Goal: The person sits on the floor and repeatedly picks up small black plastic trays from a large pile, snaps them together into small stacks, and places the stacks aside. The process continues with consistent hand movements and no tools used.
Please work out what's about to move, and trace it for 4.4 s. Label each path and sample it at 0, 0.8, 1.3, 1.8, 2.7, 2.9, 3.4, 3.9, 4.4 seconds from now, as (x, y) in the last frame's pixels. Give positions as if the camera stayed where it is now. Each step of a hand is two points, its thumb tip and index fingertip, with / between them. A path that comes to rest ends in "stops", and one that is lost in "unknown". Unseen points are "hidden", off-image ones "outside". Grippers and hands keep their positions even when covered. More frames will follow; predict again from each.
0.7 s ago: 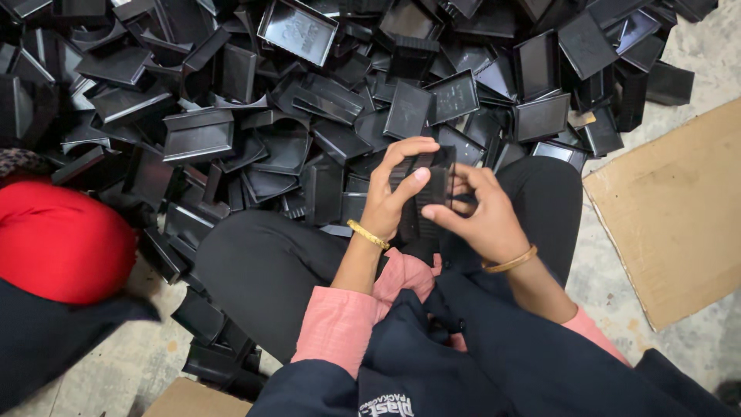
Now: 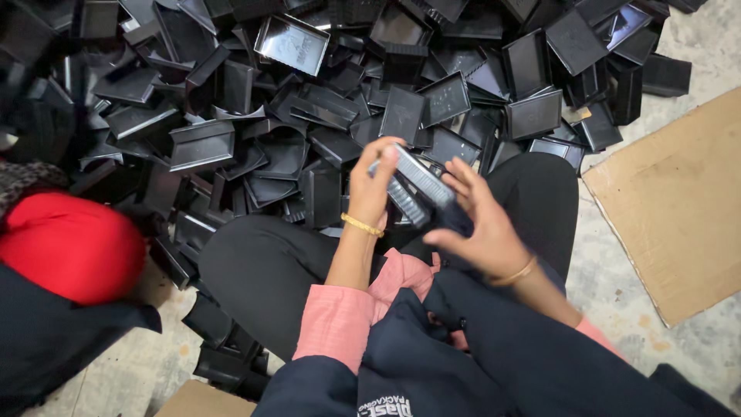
stack of black plastic trays: (411, 189) (413, 195) (402, 195) (412, 196) (365, 187) (352, 185) (365, 193) (377, 190) (395, 200)
black plastic tray: (445, 100) (445, 100) (445, 100) (468, 94) (442, 126) (423, 119) (349, 155) (349, 154) (353, 165)
left hand: (397, 154)/(405, 149) (387, 152)/(398, 150) (396, 162)/(395, 148) (408, 172)/(408, 157) (360, 166)/(342, 133) (340, 168)/(323, 134) (369, 176)/(362, 138) (356, 159)/(358, 136) (322, 172)/(358, 148)
right hand: (428, 231)/(449, 165) (422, 209)/(436, 167) (462, 124)/(462, 114) (457, 133)/(464, 105) (430, 115)/(434, 111) (405, 139)/(443, 91) (427, 193)/(413, 145) (405, 230)/(409, 152) (423, 241)/(443, 166)

